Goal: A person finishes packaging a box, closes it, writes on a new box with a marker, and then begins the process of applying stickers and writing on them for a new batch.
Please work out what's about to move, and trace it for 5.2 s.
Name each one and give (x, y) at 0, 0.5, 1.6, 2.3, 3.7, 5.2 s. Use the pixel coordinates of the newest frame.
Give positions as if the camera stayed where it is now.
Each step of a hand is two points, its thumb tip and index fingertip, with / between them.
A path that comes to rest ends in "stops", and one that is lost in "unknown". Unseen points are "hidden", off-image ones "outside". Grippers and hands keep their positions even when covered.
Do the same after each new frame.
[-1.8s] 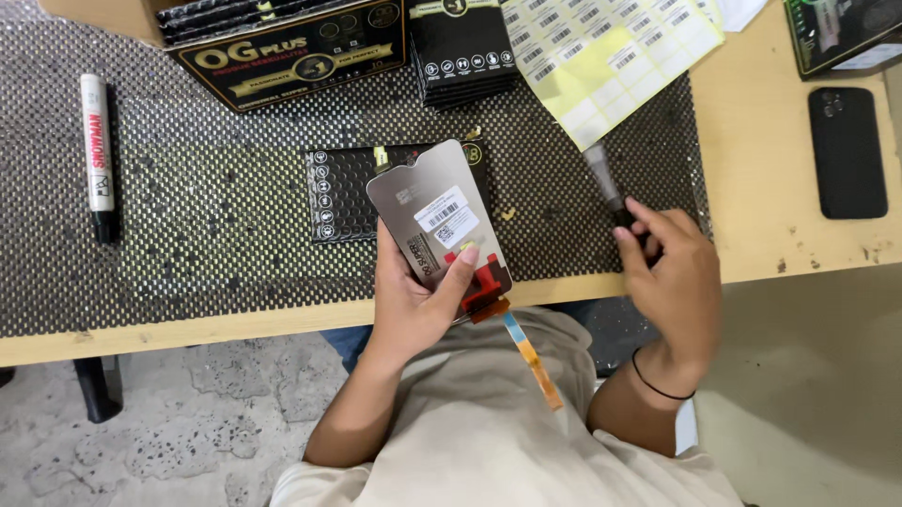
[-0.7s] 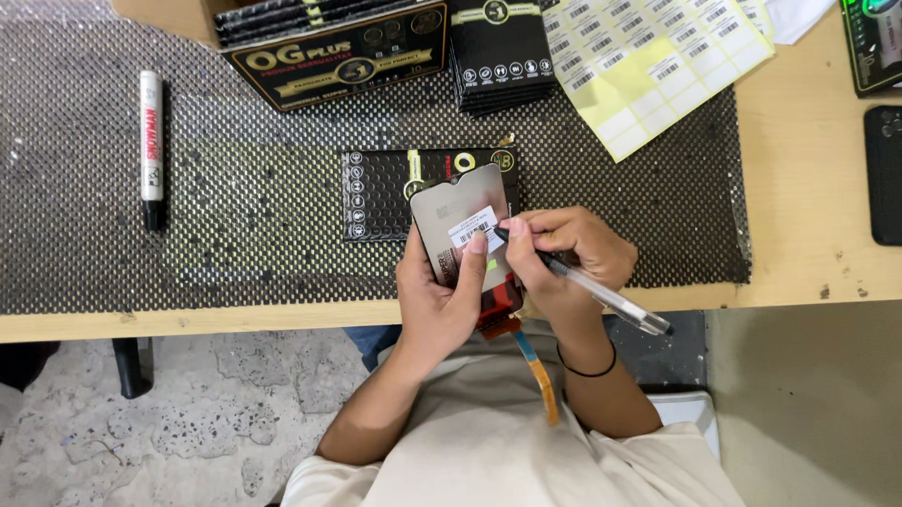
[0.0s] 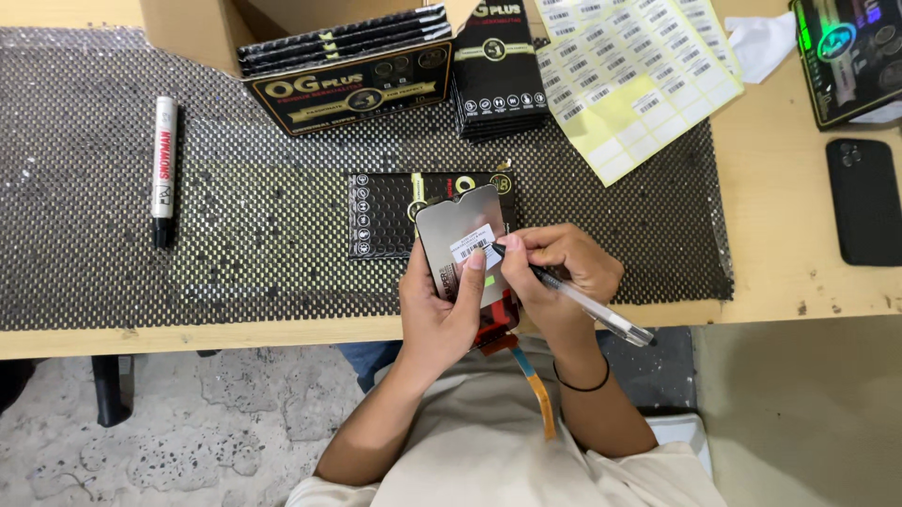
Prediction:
phone screen with orange flex cable: (467, 261) (466, 265) (466, 265) (467, 266) (585, 82) hidden
clear pen with black grip: (574, 294) (577, 298) (577, 307) (610, 213) (605, 240) (605, 240)
black OG Plus sleeve: (426, 214) (426, 214) (426, 214) (426, 214) (482, 225) (363, 26)
left hand: (480, 242)/(474, 242) (479, 244)/(473, 244) (480, 250)/(474, 245) (471, 261)/(444, 233) (540, 238)/(461, 180) (400, 14)/(371, 6)
right hand: (508, 230)/(525, 268) (511, 233)/(530, 274) (509, 235)/(530, 278) (612, 227)/(636, 172) (663, 51)/(667, 24) (542, 117)/(537, 84)

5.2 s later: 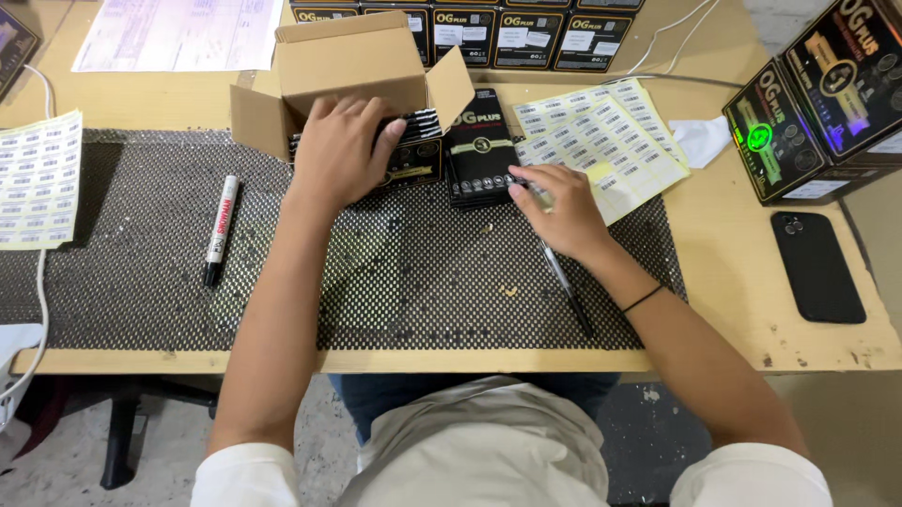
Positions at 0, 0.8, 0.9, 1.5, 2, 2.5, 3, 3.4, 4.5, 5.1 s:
black OG Plus sleeve: (479, 141) (488, 187) (506, 215) (475, 216) (445, 211) (430, 258) stops
phone screen with black front and silver back: hidden hidden hidden hidden (617, 143) (528, 245) (513, 260) (485, 252) (496, 262) (500, 268)
clear OG Plus protective film: hidden hidden hidden hidden (617, 143) (528, 245) (513, 256) (475, 299) (548, 357) (547, 356)
left hand: (402, 122)/(385, 117) (513, 260)/(447, 116) (531, 273)/(466, 134) (498, 242)/(521, 188) (483, 255)/(489, 171) (510, 314)/(506, 289) (517, 327)/(500, 293) (492, 318)/(471, 286) (488, 347)/(464, 294) (484, 346)/(464, 298)
right hand: (512, 192)/(510, 169) (494, 241)/(492, 186) (499, 244)/(503, 186) (525, 231)/(533, 225) (699, 116)/(677, 106) (561, 185)/(559, 186) (550, 191)/(555, 189) (490, 364)/(491, 360) (624, 338)/(628, 336) (619, 333)/(621, 333)

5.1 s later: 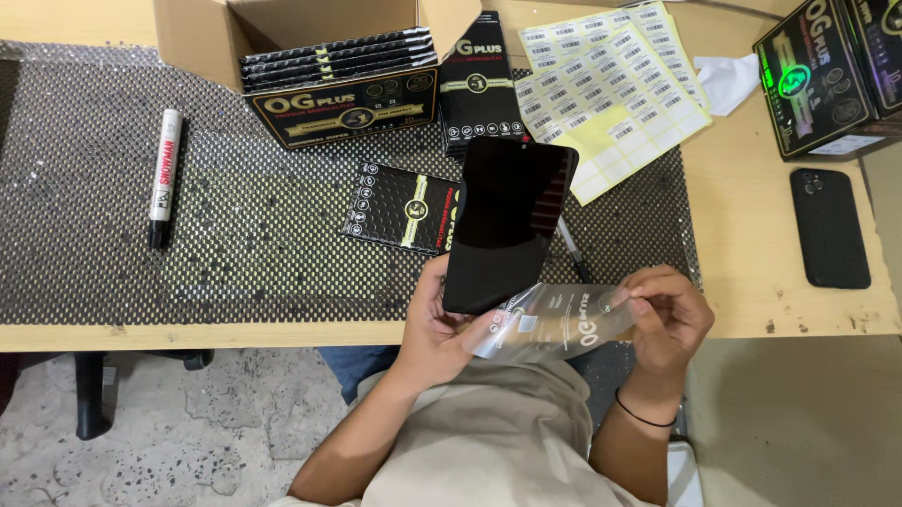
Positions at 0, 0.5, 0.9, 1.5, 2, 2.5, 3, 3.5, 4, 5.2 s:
phone screen with black front and silver back: (507, 225) (498, 226) (496, 225) (481, 218) (415, 193) (534, 234) (533, 317) (475, 302) (456, 307) (513, 249)
clear OG Plus protective film: (552, 321) (545, 325) (549, 322) (541, 324) (437, 360) (559, 248) (545, 298) (486, 279) (461, 289) (523, 288)
left hand: (488, 314)/(465, 260) (489, 317)/(464, 264) (488, 313)/(463, 260) (481, 310)/(447, 256) (386, 267)/(503, 276) (508, 300)/(506, 256) (484, 326)/(505, 309) (397, 253)/(425, 280) (365, 254)/(392, 273) (456, 300)/(462, 262)
right hand: (634, 298)/(635, 298) (621, 299)/(622, 301) (618, 299)/(619, 299) (620, 302)/(621, 302) (464, 440)/(457, 444) (650, 250)/(646, 252) (625, 252)/(619, 257) (613, 278)/(609, 277) (574, 303)/(574, 304) (623, 297)/(621, 292)

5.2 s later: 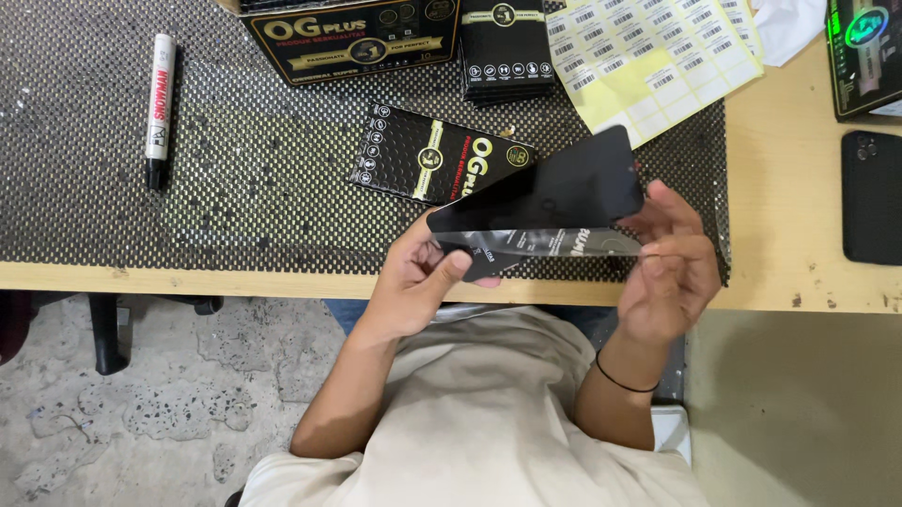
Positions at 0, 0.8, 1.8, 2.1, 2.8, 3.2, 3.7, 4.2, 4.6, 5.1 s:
phone screen with black front and silver back: (536, 200) (532, 199) (518, 187) (520, 190) (527, 215) (528, 231) (568, 296) (544, 267) (499, 204) (485, 206)
clear OG Plus protective film: (543, 244) (560, 237) (518, 187) (520, 190) (527, 215) (528, 231) (568, 296) hidden hidden hidden
left hand: (470, 253)/(479, 212) (491, 264)/(487, 203) (465, 237)/(468, 189) (457, 232)/(461, 187) (472, 254)/(481, 207) (465, 262)/(473, 217) (461, 284)/(510, 252) (459, 293)/(504, 234) (490, 281)/(502, 249) (499, 270)/(491, 231)
right hand: (653, 258)/(649, 252) (674, 241)/(672, 250) (488, 293)/(471, 268) (507, 269)/(482, 249) (619, 220)/(608, 192) (641, 242)/(669, 206) (678, 306)/(651, 298) (624, 233)/(642, 205) (559, 210)/(595, 142) (487, 237)/(507, 204)

